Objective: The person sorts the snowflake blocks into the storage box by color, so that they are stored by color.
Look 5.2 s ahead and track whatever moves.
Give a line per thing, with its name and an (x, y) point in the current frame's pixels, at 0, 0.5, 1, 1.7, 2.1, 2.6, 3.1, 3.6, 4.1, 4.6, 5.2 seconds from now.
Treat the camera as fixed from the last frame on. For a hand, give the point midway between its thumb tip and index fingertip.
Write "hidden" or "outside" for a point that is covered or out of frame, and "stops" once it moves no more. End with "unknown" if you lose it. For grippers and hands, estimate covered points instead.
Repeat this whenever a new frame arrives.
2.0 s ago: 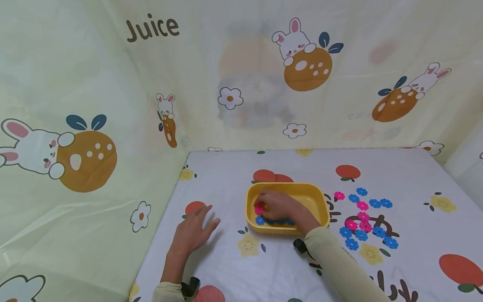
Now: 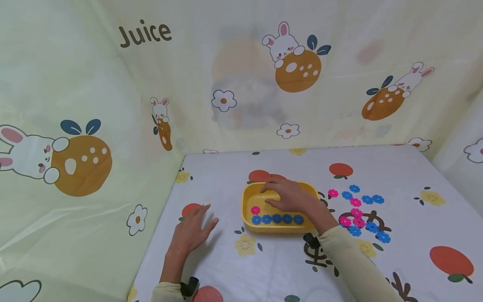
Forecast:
right hand: (271, 197) (296, 191) (329, 189) (362, 194) (371, 197) (371, 201) (366, 209) (359, 213) stops

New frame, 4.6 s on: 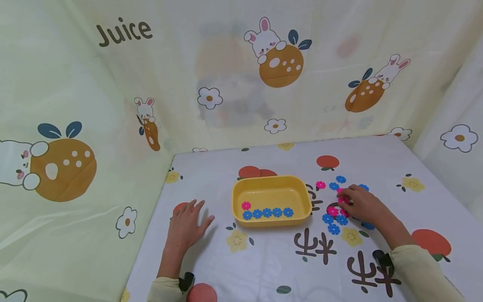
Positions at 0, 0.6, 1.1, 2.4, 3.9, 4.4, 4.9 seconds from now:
pink snowflake block: (343, 200) (343, 200) (343, 193) (309, 186) (260, 193) (255, 192) (255, 199)
right hand: (343, 201) (344, 202) (344, 195) (311, 188) (265, 195) (260, 194) (259, 201)

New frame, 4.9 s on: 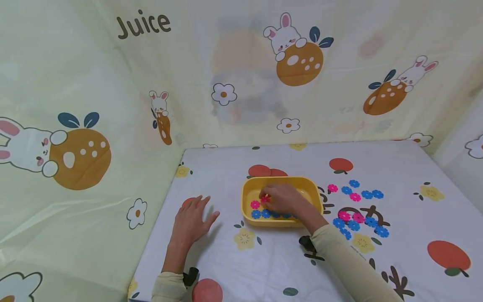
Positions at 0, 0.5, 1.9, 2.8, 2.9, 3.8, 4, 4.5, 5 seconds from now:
right hand: (269, 201) (269, 204) (269, 197) (290, 189) (294, 189) (326, 188) (334, 188) (347, 192) (346, 204)

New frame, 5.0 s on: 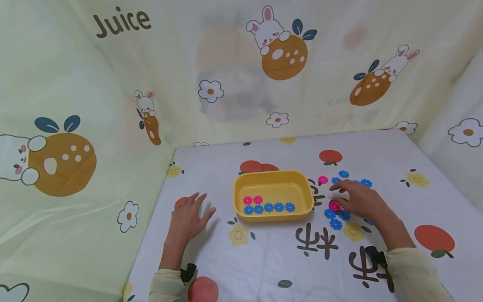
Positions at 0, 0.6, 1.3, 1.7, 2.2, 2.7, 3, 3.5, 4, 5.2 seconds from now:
pink snowflake block: (334, 206) (334, 206) (334, 206) (334, 206) (339, 194) (340, 188) (337, 188) (321, 183) (296, 184) (269, 188)
right hand: (336, 195) (337, 207) (336, 207) (335, 207) (340, 195) (342, 191) (339, 190) (323, 186) (300, 186) (273, 191)

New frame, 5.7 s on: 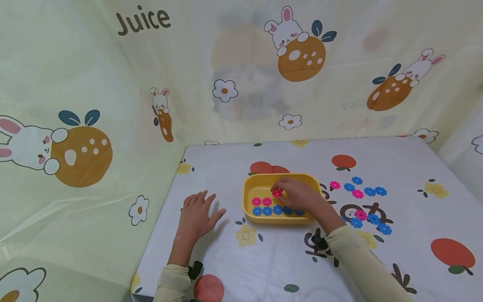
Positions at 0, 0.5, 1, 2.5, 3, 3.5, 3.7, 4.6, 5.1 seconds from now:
right hand: (281, 196) (280, 200) (281, 202) (291, 194) (310, 189) (335, 189) (343, 192) (359, 204) (360, 211)

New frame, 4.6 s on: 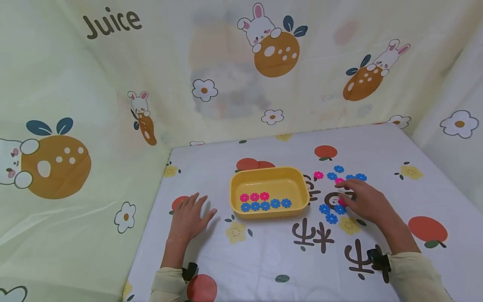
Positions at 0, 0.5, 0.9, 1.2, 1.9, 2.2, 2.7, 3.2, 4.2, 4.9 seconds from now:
pink snowflake block: (343, 202) (343, 202) (343, 201) (343, 200) (343, 200) (343, 197) (340, 188) (338, 186) (306, 181) (288, 182)
right hand: (341, 192) (342, 199) (343, 199) (342, 199) (343, 200) (342, 198) (340, 189) (337, 186) (309, 183) (291, 183)

